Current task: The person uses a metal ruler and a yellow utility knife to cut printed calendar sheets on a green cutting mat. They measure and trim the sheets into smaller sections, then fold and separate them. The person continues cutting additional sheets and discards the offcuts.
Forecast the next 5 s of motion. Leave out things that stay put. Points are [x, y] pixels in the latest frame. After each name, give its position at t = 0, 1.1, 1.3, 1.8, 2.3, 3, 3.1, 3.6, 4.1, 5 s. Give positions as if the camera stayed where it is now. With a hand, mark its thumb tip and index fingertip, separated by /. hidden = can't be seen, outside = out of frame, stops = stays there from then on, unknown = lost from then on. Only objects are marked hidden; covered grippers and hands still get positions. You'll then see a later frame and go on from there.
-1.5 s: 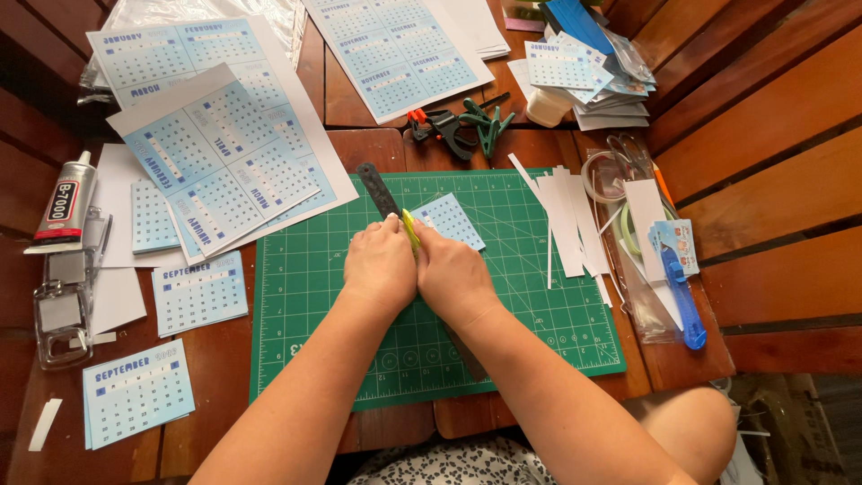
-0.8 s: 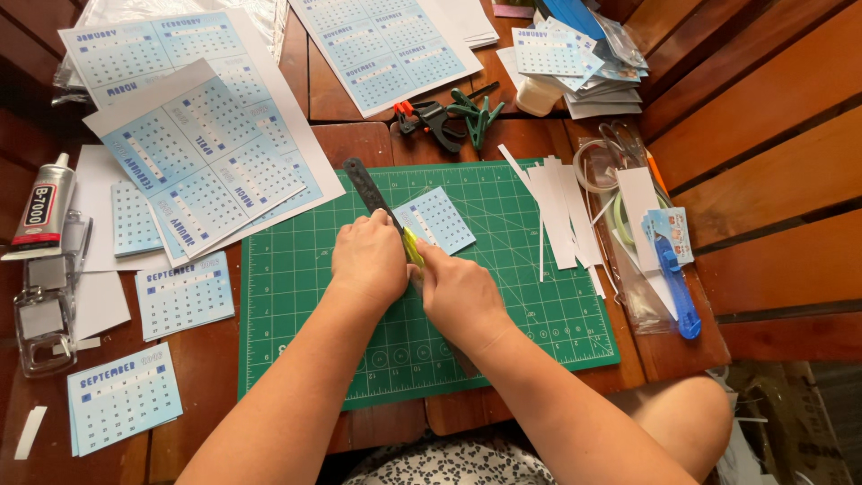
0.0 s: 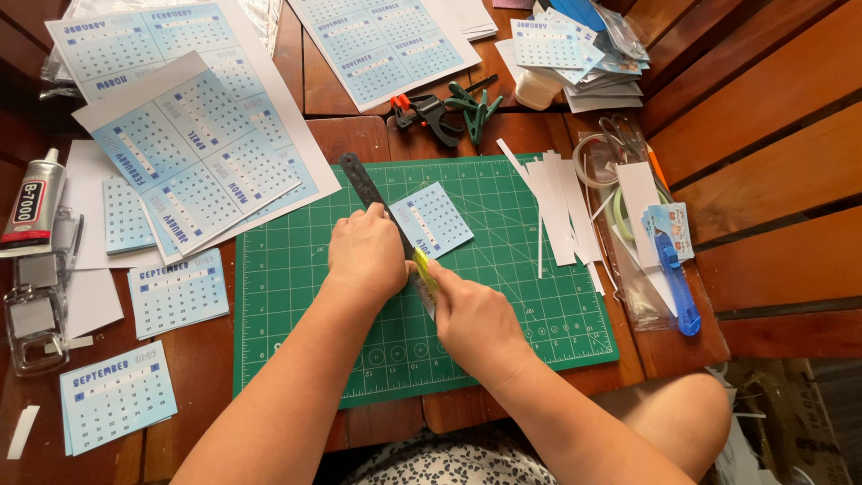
yellow utility knife: [427, 275] [546, 280] [556, 301] stops
stack of small blue calendar cards: [426, 224] [417, 233] [410, 236] [406, 238] [397, 239] [409, 282] [414, 282] [430, 242] [459, 257] [442, 278]
left hand: [410, 271]/[379, 224] [401, 255]/[368, 222] [385, 275]/[340, 229] [390, 265]/[348, 228] [367, 262]/[335, 218] [401, 309]/[395, 229] [412, 290]/[397, 222] [397, 271]/[403, 246] [408, 272]/[411, 244] [392, 262]/[372, 223]
right hand: [442, 297]/[430, 271] [546, 284]/[553, 268] [494, 247]/[504, 221] [427, 247]/[456, 213] [425, 243]/[439, 208] [426, 269]/[424, 255] [427, 277]/[428, 268] [450, 247]/[451, 247] [476, 270]/[474, 264] [466, 292]/[469, 276]

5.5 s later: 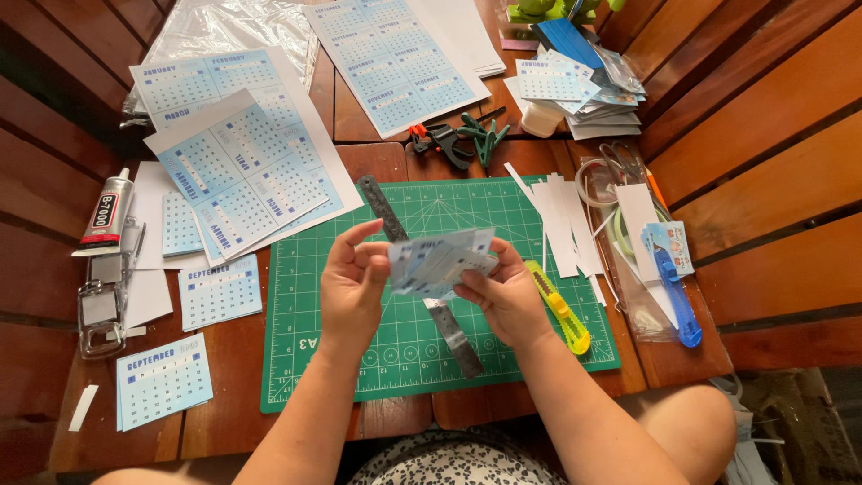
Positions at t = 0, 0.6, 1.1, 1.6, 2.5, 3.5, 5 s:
metal ruler: [422, 279] [422, 279] [422, 279] [422, 279] [422, 279] [422, 279] [494, 237]
yellow utility knife: [559, 309] [559, 309] [559, 309] [559, 309] [559, 309] [555, 296] [539, 322]
stack of small blue calendar cards: [442, 263] [389, 264] [381, 277] [374, 284] [216, 329] hidden hidden
four-month calendar sheet: [238, 172] [238, 172] [238, 172] [238, 172] [238, 172] [236, 177] [287, 103]
left hand: [385, 261]/[378, 224] [372, 277]/[334, 223] [379, 291]/[350, 243] [364, 289]/[332, 242] [201, 325]/[165, 281] [224, 190]/[176, 177] [222, 149]/[190, 51]
right hand: [464, 277]/[481, 247] [427, 273]/[429, 236] [434, 271]/[407, 258] [417, 295]/[389, 247] [452, 293]/[447, 275] [553, 309]/[561, 284] [508, 324]/[508, 319]

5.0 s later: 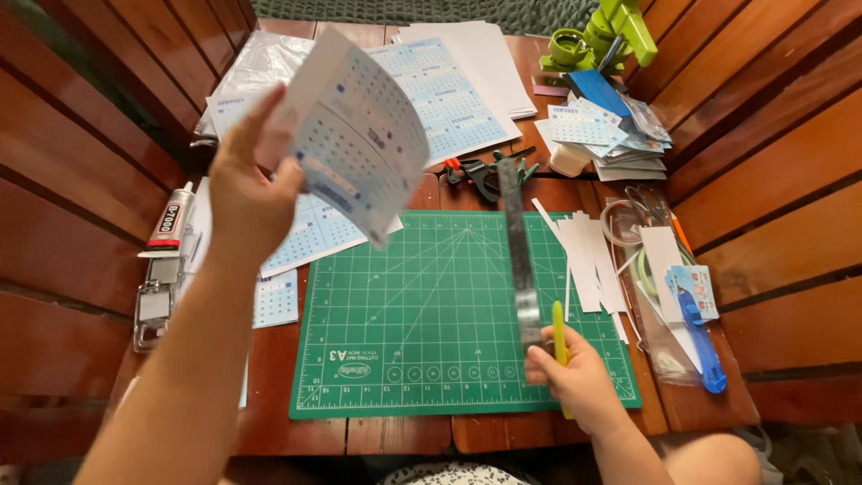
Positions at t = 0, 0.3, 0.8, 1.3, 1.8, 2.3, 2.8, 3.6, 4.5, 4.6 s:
metal ruler: [521, 267] [565, 267] [482, 294] [484, 293] [501, 297] stops
yellow utility knife: [562, 353] [602, 361] [535, 357] [533, 348] [551, 366] stops
four-month calendar sheet: [350, 135] [445, 248] [430, 286] [434, 282] [432, 280] [437, 279] stops
left hand: [291, 170]/[278, 88] [418, 308]/[366, 264] [419, 351]/[370, 314] [472, 295]/[466, 255] [500, 291]/[478, 234] stops
right hand: [531, 353]/[531, 348] [572, 356]/[578, 341] [514, 367]/[516, 337] [517, 361]/[517, 340] [542, 375]/[532, 358] stops

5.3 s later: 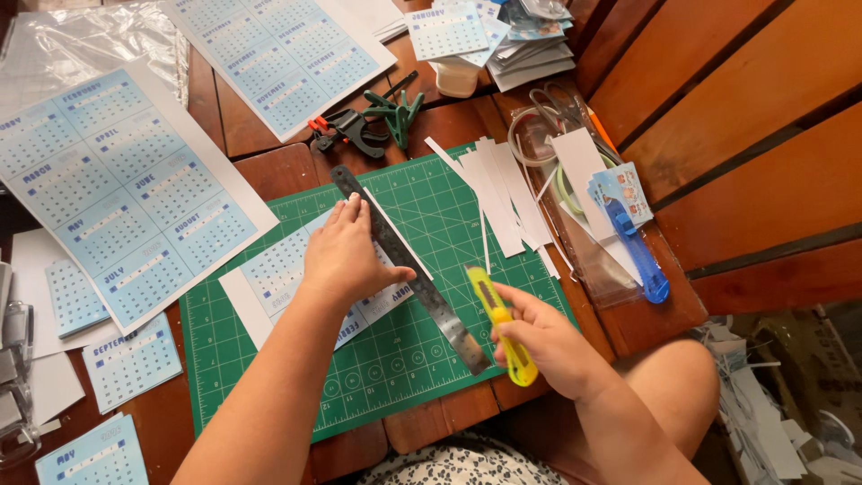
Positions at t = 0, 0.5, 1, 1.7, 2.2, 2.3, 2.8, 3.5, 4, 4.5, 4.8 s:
metal ruler: [411, 269] [407, 263] [400, 263] [393, 266] [402, 264] [405, 264] stops
yellow utility knife: [502, 326] [391, 205] [382, 202] [381, 207] [387, 218] [389, 223] [404, 246] [429, 287] [446, 300] [471, 287] [410, 224]
thin white paper strip: hidden hidden hidden hidden hidden hidden hidden [355, 237] [355, 237] [355, 237] [382, 206]
left hand: [416, 278]/[361, 197] [414, 270]/[364, 202] [390, 236]/[367, 202] [386, 229]/[363, 201] [390, 240]/[365, 203] [397, 250]/[364, 201] [414, 271]/[363, 200] stops
right hand: [499, 331]/[488, 285] [395, 221]/[387, 189] [389, 218]/[381, 188] [394, 217]/[378, 191] [406, 230]/[387, 207] [409, 234]/[388, 212] [421, 261]/[405, 236] [450, 308]/[430, 276] [462, 322]/[448, 289] [478, 308]/[467, 266] [425, 252]/[406, 225]

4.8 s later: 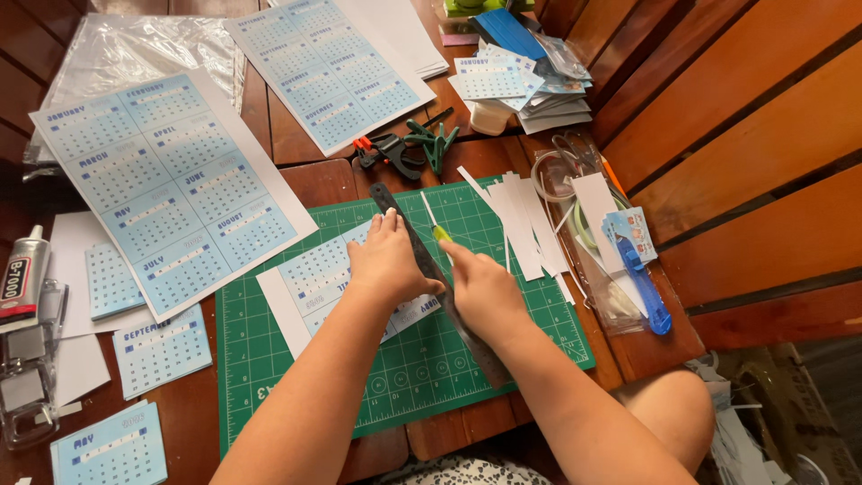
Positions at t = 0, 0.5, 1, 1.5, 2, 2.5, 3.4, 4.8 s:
metal ruler: [439, 283] [440, 286] [436, 281] [459, 266] [479, 253] [433, 287] [417, 296] [419, 290]
yellow utility knife: [446, 242] [523, 244] [475, 304] [511, 291] [524, 287] [486, 318] [469, 332] [479, 366]
thin white paper strip: [434, 222] [503, 252] stops
left hand: [446, 290]/[399, 220] [446, 290]/[398, 220] [410, 268]/[364, 212] [389, 228]/[379, 216] [283, 309]/[267, 290] [340, 393]/[313, 357] [414, 287]/[368, 225] [415, 291]/[371, 225]
right hand: [458, 270]/[442, 243] [526, 268]/[528, 227] [465, 345]/[480, 313] [485, 322]/[497, 315] [500, 314]/[512, 309] [471, 345]/[468, 339] [463, 357]/[463, 338] [476, 383]/[478, 350]

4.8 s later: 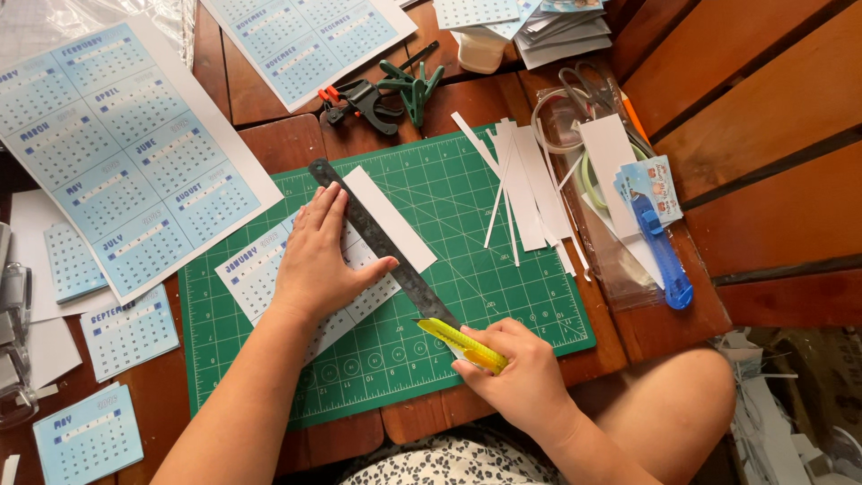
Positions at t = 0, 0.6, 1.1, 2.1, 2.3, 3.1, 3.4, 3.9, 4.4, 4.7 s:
yellow utility knife: [463, 346] [462, 346] [460, 347] [459, 347] [458, 347] [458, 347] [456, 344] [465, 270] [365, 189] [361, 194]
left hand: [392, 264]/[341, 191] [392, 263]/[340, 192] [392, 264]/[341, 191] [393, 264]/[341, 191] [392, 263]/[341, 191] [392, 264]/[341, 192] [397, 265]/[341, 187] [408, 272]/[343, 192] [396, 263]/[344, 189] [379, 247]/[342, 189]
right hand: [459, 364]/[463, 328] [459, 363]/[463, 327] [458, 363]/[462, 329] [458, 363]/[462, 329] [458, 364]/[462, 328] [457, 363]/[461, 329] [457, 363]/[461, 328] [465, 297]/[459, 268] [373, 203]/[364, 178] [369, 208]/[360, 181]

